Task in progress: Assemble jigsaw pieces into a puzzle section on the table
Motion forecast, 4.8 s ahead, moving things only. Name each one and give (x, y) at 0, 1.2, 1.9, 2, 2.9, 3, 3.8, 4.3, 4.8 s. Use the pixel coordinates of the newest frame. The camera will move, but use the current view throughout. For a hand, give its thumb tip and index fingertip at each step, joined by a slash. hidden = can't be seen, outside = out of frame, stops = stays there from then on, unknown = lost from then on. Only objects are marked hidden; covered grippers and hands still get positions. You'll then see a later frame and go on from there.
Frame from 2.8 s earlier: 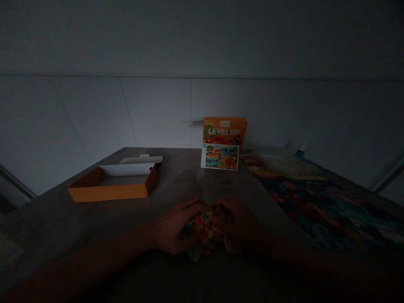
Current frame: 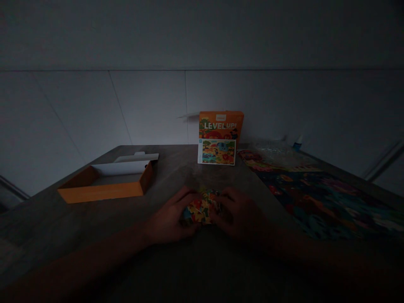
pile of colorful jigsaw pieces: (203, 208) (203, 206) (203, 206) (203, 206) (205, 199) (205, 198) (197, 196) stops
left hand: (196, 224)/(204, 200) (194, 218)/(198, 188) (195, 216)/(197, 188) (196, 216)/(197, 188) (190, 205)/(194, 189) (188, 203)/(193, 188) (196, 222)/(211, 208) (192, 218)/(207, 204) (193, 220)/(208, 200)
right hand: (213, 213)/(212, 202) (211, 222)/(207, 191) (211, 221)/(207, 195) (213, 218)/(207, 195) (209, 210)/(215, 189) (210, 209)/(215, 190) (209, 221)/(213, 189) (218, 196)/(215, 197) (212, 206)/(215, 195)

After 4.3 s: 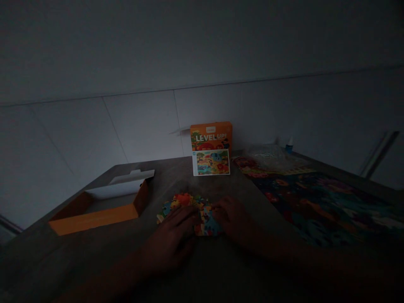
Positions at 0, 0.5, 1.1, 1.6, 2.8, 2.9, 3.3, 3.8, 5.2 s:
left hand: (189, 238)/(203, 221) (191, 240)/(204, 217) (190, 241)/(204, 220) (197, 251)/(216, 229) (194, 231)/(197, 225) (194, 230)/(197, 227) (178, 213)/(179, 223) (191, 236)/(197, 233) (169, 214)/(174, 198)
right hand: (215, 210)/(212, 212) (210, 222)/(212, 209) (216, 215)/(215, 201) (207, 219)/(209, 210) (209, 220)/(204, 206) (209, 220)/(204, 206) (209, 225)/(204, 214) (210, 228)/(203, 217) (226, 190)/(226, 185)

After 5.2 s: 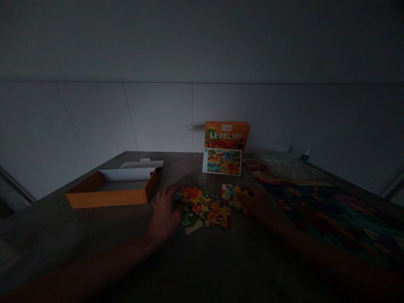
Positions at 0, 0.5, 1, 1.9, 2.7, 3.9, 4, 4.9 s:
left hand: (178, 205)/(184, 190) (192, 213)/(196, 203) (190, 211)/(194, 205) (190, 206)/(198, 192) (195, 212)/(196, 191) (181, 194)/(183, 192) (183, 195)/(185, 192) (188, 193)/(190, 190)
right hand: (237, 190)/(236, 186) (214, 233)/(211, 208) (224, 206)/(225, 192) (209, 254)/(208, 200) (215, 215)/(213, 196) (215, 225)/(209, 204) (215, 224)/(209, 203) (216, 227)/(206, 203)

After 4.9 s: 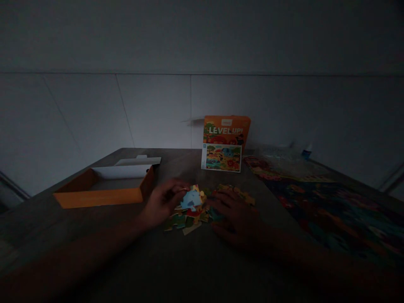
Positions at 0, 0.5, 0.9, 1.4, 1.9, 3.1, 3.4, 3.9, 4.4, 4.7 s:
light blue jigsaw piece with yellow tabs: (192, 199) (197, 228) (190, 246) (190, 246) (190, 246) (190, 246) (190, 246) (192, 221) stops
blue and cream jigsaw piece: hidden hidden hidden hidden hidden (185, 206) (183, 203) (189, 201) (206, 217) (219, 225)
left hand: (185, 191)/(188, 188) (189, 210)/(203, 191) (198, 221)/(202, 192) (185, 193)/(191, 189) (185, 201)/(191, 190) (190, 211)/(194, 209) (189, 205)/(191, 205) (182, 196)/(193, 193) (188, 214)/(200, 200) (193, 231)/(205, 226)
right hand: (215, 226)/(205, 201) (215, 235)/(202, 219) (212, 228)/(206, 197) (217, 218)/(211, 202) (221, 217)/(206, 208) (221, 217)/(208, 204) (222, 282)/(199, 278) (214, 254)/(196, 232) (222, 224)/(210, 212) (224, 215)/(215, 213)

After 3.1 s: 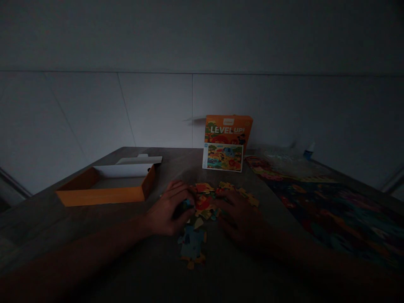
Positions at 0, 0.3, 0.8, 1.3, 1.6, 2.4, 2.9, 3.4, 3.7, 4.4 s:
light blue jigsaw piece with yellow tabs: (193, 244) (192, 245) (193, 220) (194, 219) (194, 219) (194, 219) (194, 219) (196, 213) (197, 211) (201, 210)
blue and cream jigsaw piece: (186, 205) (185, 202) (190, 200) (208, 217) (221, 224) (218, 266) (216, 252) (205, 252) (203, 244) (207, 244)
left hand: (192, 210)/(195, 208) (191, 204)/(193, 204) (184, 195)/(195, 192) (189, 213)/(202, 199) (195, 230)/(206, 225) (194, 237)/(201, 242) (203, 296)/(195, 296) (188, 227)/(199, 218) (182, 215)/(193, 198) (192, 222)/(203, 201)
right hand: (222, 217)/(209, 203) (224, 281)/(201, 277) (216, 253)/(198, 231) (225, 224)/(212, 212) (226, 214)/(217, 212) (218, 252)/(215, 255) (231, 271)/(229, 268) (225, 270)/(213, 258) (219, 264)/(209, 245) (219, 217)/(215, 201)

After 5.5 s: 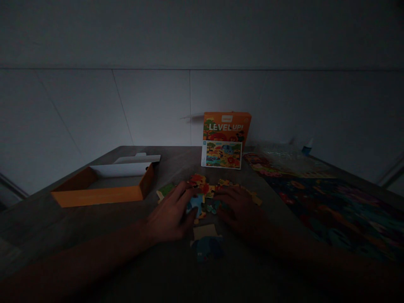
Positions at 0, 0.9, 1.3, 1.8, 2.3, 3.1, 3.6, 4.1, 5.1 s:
left hand: (194, 210)/(201, 192) (186, 197)/(198, 191) (192, 205)/(198, 200) (198, 239)/(209, 226) (196, 243)/(212, 236) (196, 218)/(202, 218) (195, 219)/(204, 214) (192, 216)/(209, 202) (194, 209)/(200, 189)
right hand: (220, 209)/(212, 198) (220, 213)/(215, 191) (222, 208)/(216, 190) (222, 208)/(215, 192) (221, 208)/(214, 191) (222, 209)/(214, 192) (221, 206)/(219, 186) (226, 212)/(216, 191) (225, 210)/(216, 192)

